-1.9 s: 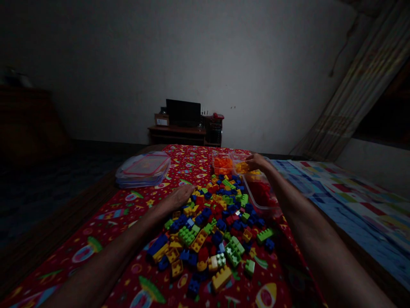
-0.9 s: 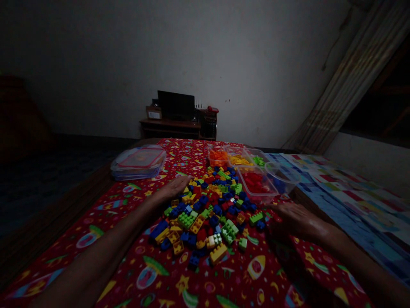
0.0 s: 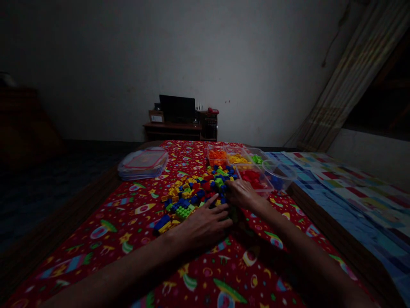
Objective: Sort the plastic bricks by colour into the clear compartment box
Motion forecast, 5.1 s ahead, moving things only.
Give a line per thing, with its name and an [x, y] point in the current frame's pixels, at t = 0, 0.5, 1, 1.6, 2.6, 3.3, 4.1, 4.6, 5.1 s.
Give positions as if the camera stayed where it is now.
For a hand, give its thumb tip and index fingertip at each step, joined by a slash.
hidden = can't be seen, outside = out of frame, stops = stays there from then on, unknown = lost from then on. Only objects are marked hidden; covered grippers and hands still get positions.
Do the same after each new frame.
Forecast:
long green brick: [228, 185] [214, 171] [221, 165] [225, 165] hidden hidden hidden hidden hidden
wide green brick: hidden hidden hidden [219, 202] [206, 182] [226, 165] hidden hidden hidden
small green brick: hidden hidden hidden hidden hidden hidden hidden [203, 185] [206, 176]
left hand: [226, 231]/[230, 226] [209, 192]/[215, 185] [203, 182]/[206, 180] [222, 205]/[221, 203] [211, 183]/[207, 167] [205, 173]/[202, 165] [209, 195]/[212, 191] [204, 187]/[204, 185] [206, 176]/[203, 171]
right hand: [227, 194]/[225, 187] [224, 173]/[226, 178] [226, 168]/[228, 172] [230, 166]/[229, 167] [244, 155]/[240, 156] [230, 167]/[234, 172] [226, 166]/[226, 169] [220, 171]/[222, 173] [208, 182]/[202, 171]

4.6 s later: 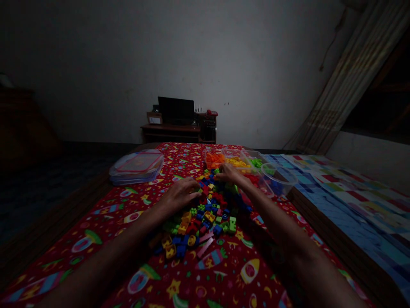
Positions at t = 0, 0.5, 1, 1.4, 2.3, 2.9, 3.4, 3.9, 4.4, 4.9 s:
small green brick: [199, 191] [203, 182] [219, 170] hidden hidden hidden hidden hidden hidden hidden
wide green brick: [171, 227] [171, 227] [171, 227] [171, 227] [171, 227] [175, 221] [192, 199] [210, 198] [231, 171] hidden
left hand: [201, 193]/[200, 191] [202, 181]/[199, 176] [198, 177]/[199, 176] [191, 178]/[194, 179] [182, 181]/[184, 179] [184, 186]/[187, 187] [184, 186]/[186, 186] stops
right hand: [218, 176]/[220, 178] [205, 188]/[199, 176] [216, 174]/[213, 168] [257, 151]/[257, 148] [171, 236]/[166, 225] [183, 215]/[179, 215] [200, 197]/[193, 194] [209, 205]/[206, 204] [234, 172]/[229, 171] [252, 151]/[256, 150]

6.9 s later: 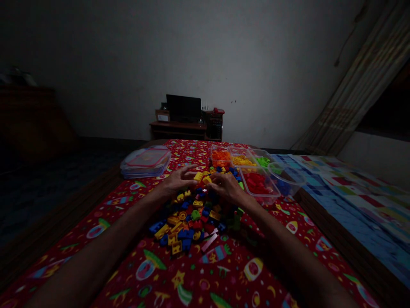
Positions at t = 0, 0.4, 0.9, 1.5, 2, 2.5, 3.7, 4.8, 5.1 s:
small yellow brick: hidden hidden hidden hidden hidden [186, 178] [198, 180] hidden hidden
left hand: [198, 183]/[199, 167] [205, 183]/[207, 173] [196, 176]/[199, 174] [190, 179]/[192, 175] [189, 183]/[190, 181] [190, 177]/[189, 174] [200, 183]/[201, 173] [184, 180]/[186, 178] [194, 186]/[198, 182]
right hand: [208, 185]/[207, 182] [206, 191]/[202, 182] [210, 185]/[213, 186] [230, 157]/[229, 155] [213, 190]/[207, 192] [212, 187]/[205, 178] [209, 185]/[203, 181] [224, 162]/[222, 158] [211, 183]/[211, 183]

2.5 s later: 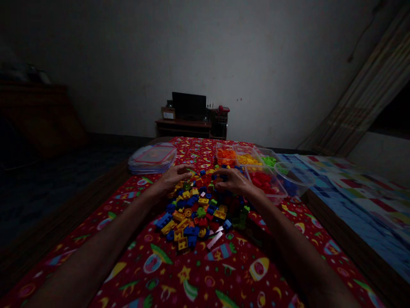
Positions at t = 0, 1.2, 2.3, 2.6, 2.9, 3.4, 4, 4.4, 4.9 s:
small yellow brick: [192, 175] [204, 178] hidden hidden hidden hidden hidden hidden hidden
red brick: hidden hidden hidden [204, 182] [203, 181] [207, 180] [251, 167] hidden hidden
left hand: [196, 174]/[195, 171] [206, 181]/[206, 170] [190, 177]/[192, 175] [200, 183]/[203, 179] [201, 181]/[204, 171] [210, 176]/[206, 166] [206, 175]/[207, 172] [222, 203]/[227, 196] [234, 229]/[235, 227]
right hand: [217, 185]/[211, 175] [214, 183]/[208, 178] [230, 160]/[227, 156] [216, 181]/[216, 181] [218, 181]/[214, 178] [211, 182]/[204, 175] [249, 163]/[245, 163] [241, 172]/[235, 172] [219, 192]/[219, 191]

